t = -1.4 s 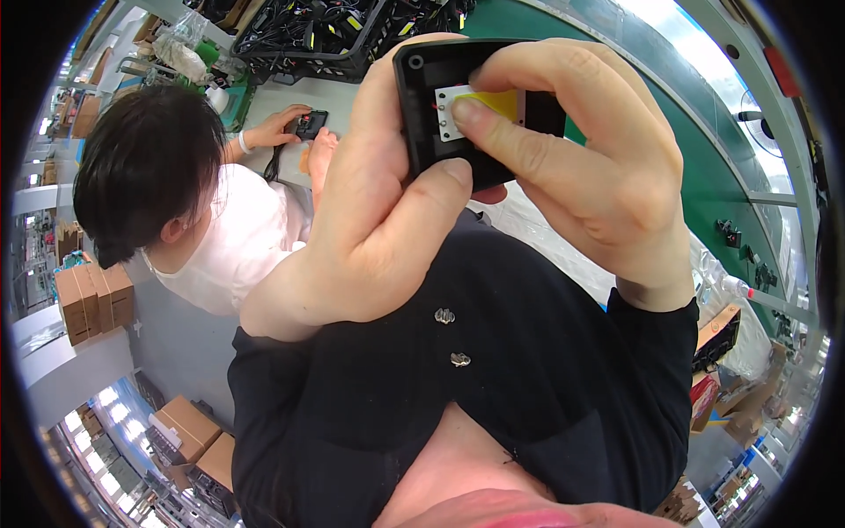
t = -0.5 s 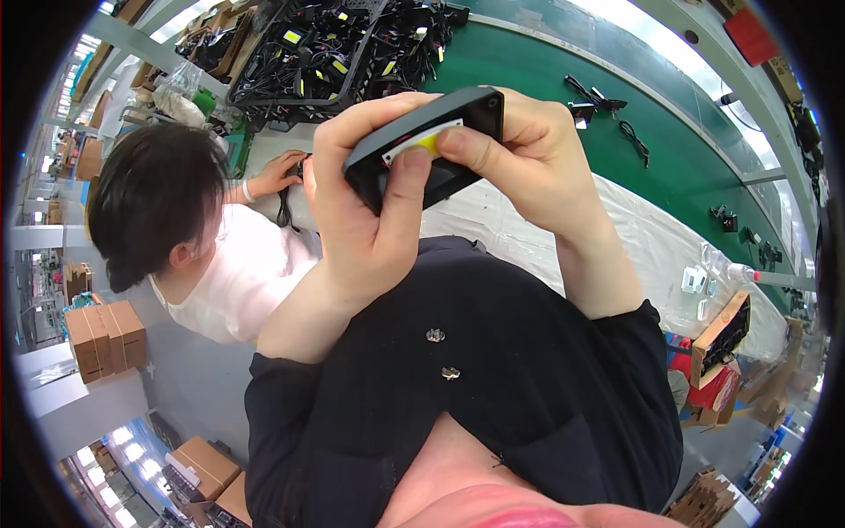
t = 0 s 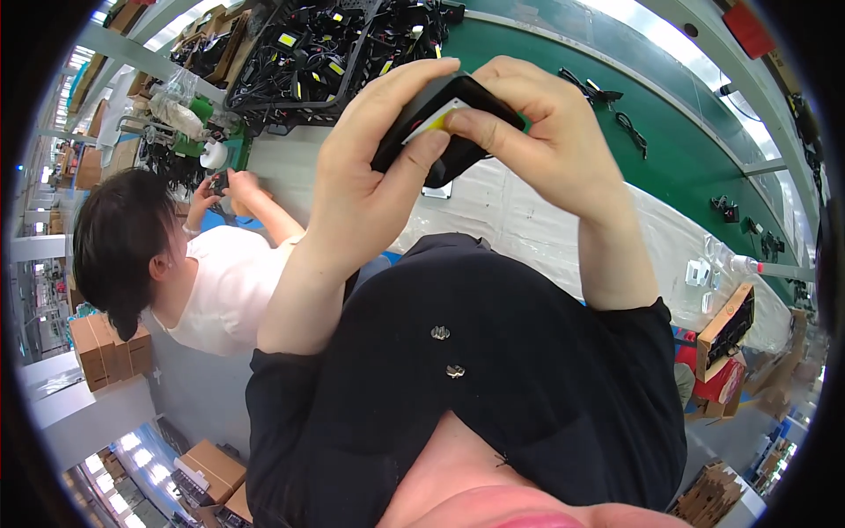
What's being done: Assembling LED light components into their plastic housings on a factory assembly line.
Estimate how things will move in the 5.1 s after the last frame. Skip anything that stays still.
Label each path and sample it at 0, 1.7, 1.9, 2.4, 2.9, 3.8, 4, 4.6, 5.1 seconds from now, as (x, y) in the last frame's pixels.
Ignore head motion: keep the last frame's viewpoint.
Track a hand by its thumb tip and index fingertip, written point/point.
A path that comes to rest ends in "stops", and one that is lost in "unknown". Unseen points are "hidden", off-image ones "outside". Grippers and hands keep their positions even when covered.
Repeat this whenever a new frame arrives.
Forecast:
black LED lamp housing: (570, 101) (570, 101) (570, 101) (552, 104) (540, 83) (504, 114) (536, 134) (525, 177) (556, 213)
left hand: (437, 139)/(440, 69) (297, 61)/(289, 43) (388, 95)/(390, 85) (422, 155)/(426, 145) (418, 157)/(420, 143) (412, 105)/(423, 78) (411, 118)/(428, 97) (460, 138)/(452, 120) (464, 194)/(451, 114)
right hand: (456, 131)/(448, 112) (554, 149)/(556, 133) (576, 111)/(572, 92) (555, 112)/(564, 101) (539, 99)/(537, 102) (535, 149)/(564, 84) (524, 150)/(529, 121) (535, 167)/(530, 146) (546, 174)/(534, 149)

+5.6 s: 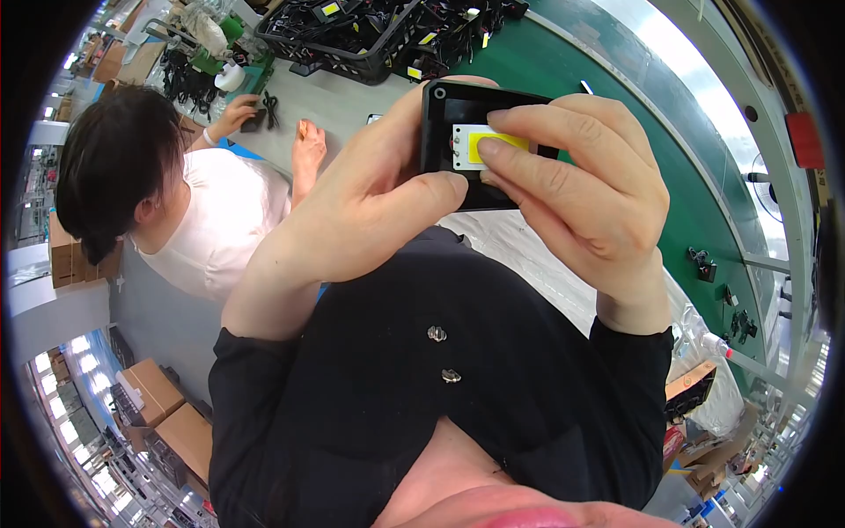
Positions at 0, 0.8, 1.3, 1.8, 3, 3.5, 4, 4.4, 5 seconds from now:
black LED lamp housing: (486, 145) (600, 239) (613, 247) (623, 183) hidden hidden hidden hidden hidden
black LED lamp housing: (616, 99) (616, 99) (616, 99) (616, 99) (616, 99) (582, 92) (579, 105) (545, 86) (561, 120)
left hand: (460, 181)/(488, 91) (486, 247)/(521, 109) (506, 247)/(520, 111) (505, 178)/(519, 90) (403, 27)/(392, 5) (426, 159)/(430, 150) (427, 178)/(432, 168) (412, 185)/(414, 169) (482, 116)/(499, 84)
right hand: (510, 179)/(502, 145) (549, 220)/(531, 183) (554, 222)/(538, 194) (545, 163)/(532, 134) (570, 146)/(582, 126) (587, 110)/(583, 102) (578, 112)/(586, 109) (543, 101)/(542, 93) (525, 114)/(519, 94)

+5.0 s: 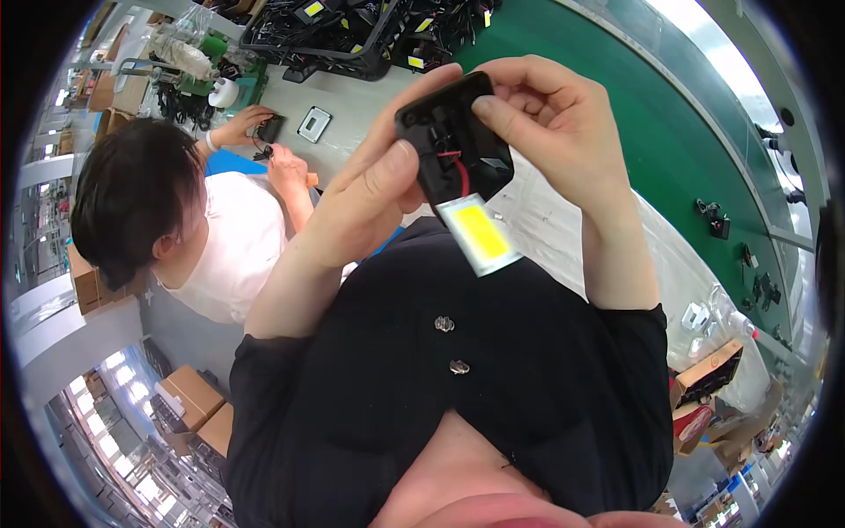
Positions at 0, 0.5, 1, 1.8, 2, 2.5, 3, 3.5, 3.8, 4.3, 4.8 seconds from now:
black LED lamp housing: (456, 139) (303, 177) (273, 245) (358, 364) (376, 367) (498, 379) (536, 339) (521, 285) (601, 251) (641, 281) (574, 189)
left hand: (410, 130)/(450, 77) (297, 146)/(319, 91) (293, 241)/(292, 147) (398, 312)/(417, 225) (405, 350)/(435, 201) (476, 359)/(514, 238) (503, 343)/(532, 196) (450, 213)/(456, 132) (542, 204)/(567, 131) (599, 239)/(637, 190) (535, 172)/(580, 167)
right hand: (481, 104)/(474, 82) (383, 228)/(391, 190) (425, 250)/(401, 242) (458, 311)/(437, 317) (458, 315)/(436, 320) (529, 317)/(511, 315) (558, 300)/(527, 297) (505, 308)/(507, 280) (593, 218)/(591, 186) (630, 244)/(615, 234) (594, 247)/(614, 201)

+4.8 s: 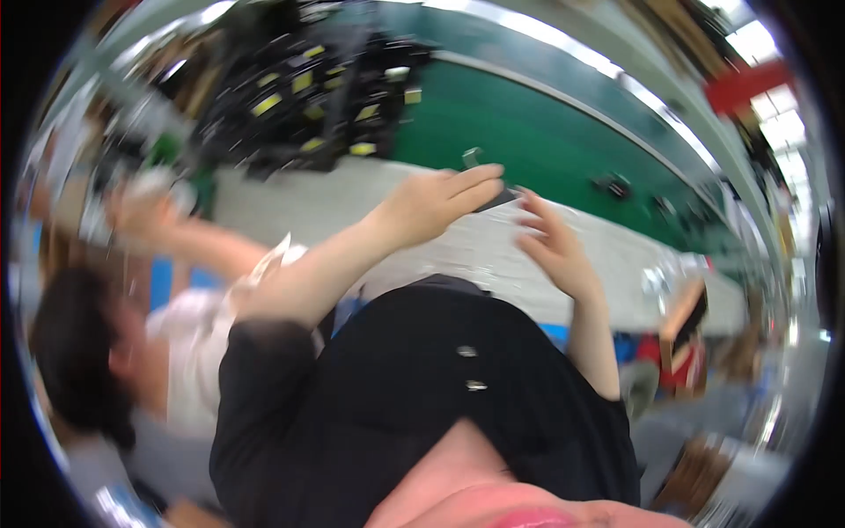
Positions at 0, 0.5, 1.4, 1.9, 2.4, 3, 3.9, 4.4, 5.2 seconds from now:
black LED lamp housing: (618, 187) (618, 187) (585, 161) (541, 174) (457, 239) (432, 216) (496, 216) (514, 248) (530, 207)
left hand: (457, 199)/(489, 181) (285, 97)/(262, 69) (499, 158)/(495, 148) (513, 147)/(511, 119) (445, 266)/(426, 172) (412, 188)/(410, 146) (491, 267)/(481, 168) (507, 297)/(495, 182) (497, 210)/(504, 165)
right hand: (521, 238)/(523, 199) (537, 245)/(538, 231) (591, 177)/(594, 173) (573, 223)/(592, 182) (516, 224)/(517, 206) (517, 234)/(524, 222) (506, 229)/(502, 225) (530, 254)/(509, 253) (514, 195)/(495, 183)

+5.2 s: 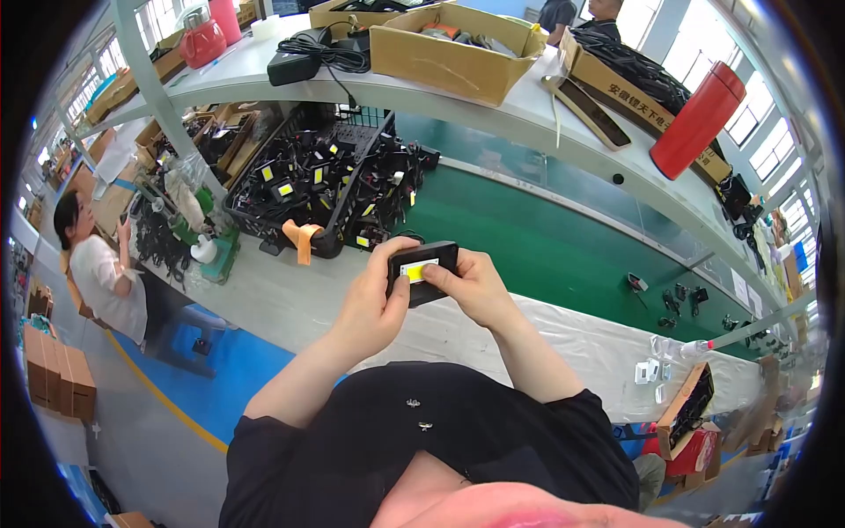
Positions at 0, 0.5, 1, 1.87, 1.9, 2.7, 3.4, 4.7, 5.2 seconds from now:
black LED lamp housing: (424, 273) (419, 280) (283, 123) hidden hidden hidden hidden hidden hidden
black LED lamp housing: (635, 282) (635, 282) (635, 282) (631, 282) (631, 281) (605, 243) (410, 280) (413, 304) (427, 317)
left hand: (406, 278)/(410, 243) (401, 279)/(408, 256) (290, 156)/(286, 134) (320, 311)/(317, 304) (323, 313)/(319, 305) (525, 222)/(529, 229) (415, 282)/(408, 236) (418, 328)/(419, 250) (424, 355)/(437, 263)
right hand: (427, 269)/(419, 261) (423, 282)/(421, 279) (474, 375)/(472, 362) (618, 298)/(635, 295) (621, 296)/(638, 292) (605, 258)/(603, 251) (467, 296)/(459, 276) (473, 303)/(451, 297) (468, 323)/(445, 310)

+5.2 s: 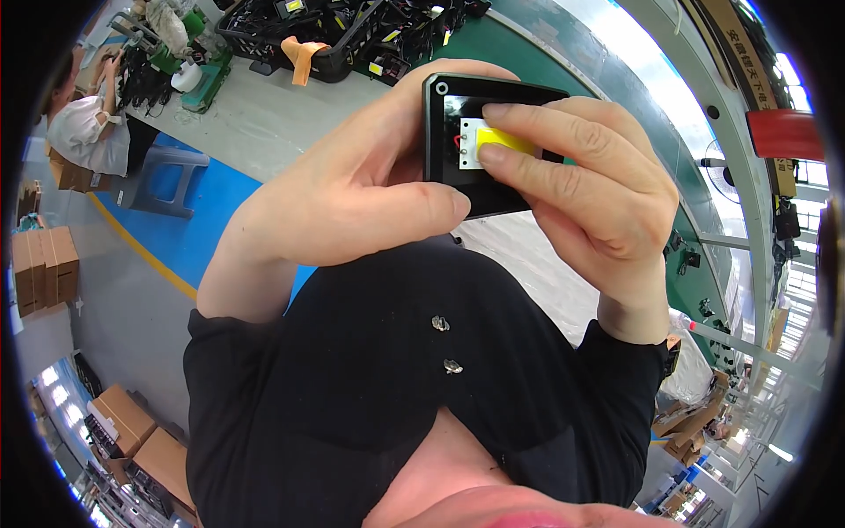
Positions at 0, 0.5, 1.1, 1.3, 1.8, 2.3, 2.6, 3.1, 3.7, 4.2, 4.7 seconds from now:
black LED lamp housing: (491, 145) (495, 135) (477, 111) (499, 123) (519, 118) outside hidden hidden hidden hidden hidden
black LED lamp housing: (384, 65) (384, 65) (384, 65) (384, 65) (384, 65) (384, 65) (384, 65) (368, 13) outside (423, 3) (382, 30)
left hand: (452, 212)/(498, 81) (466, 194)/(501, 67) (451, 115)/(473, 57) (475, 128)/(497, 75) (501, 110)/(531, 82) outside outside (355, 6)/(365, 1) (399, 20)/(406, 21) (415, 30)/(434, 38) (379, 47)/(399, 27)
right hand: (521, 181)/(501, 149) (518, 177)/(491, 142) (512, 122)/(502, 90) (498, 117)/(496, 125) (522, 109)/(508, 108) (410, 138)/(412, 121) (412, 125)/(415, 117) (406, 83)/(421, 77) (465, 79)/(460, 81) (481, 43)/(493, 7) (443, 63)/(442, 23)

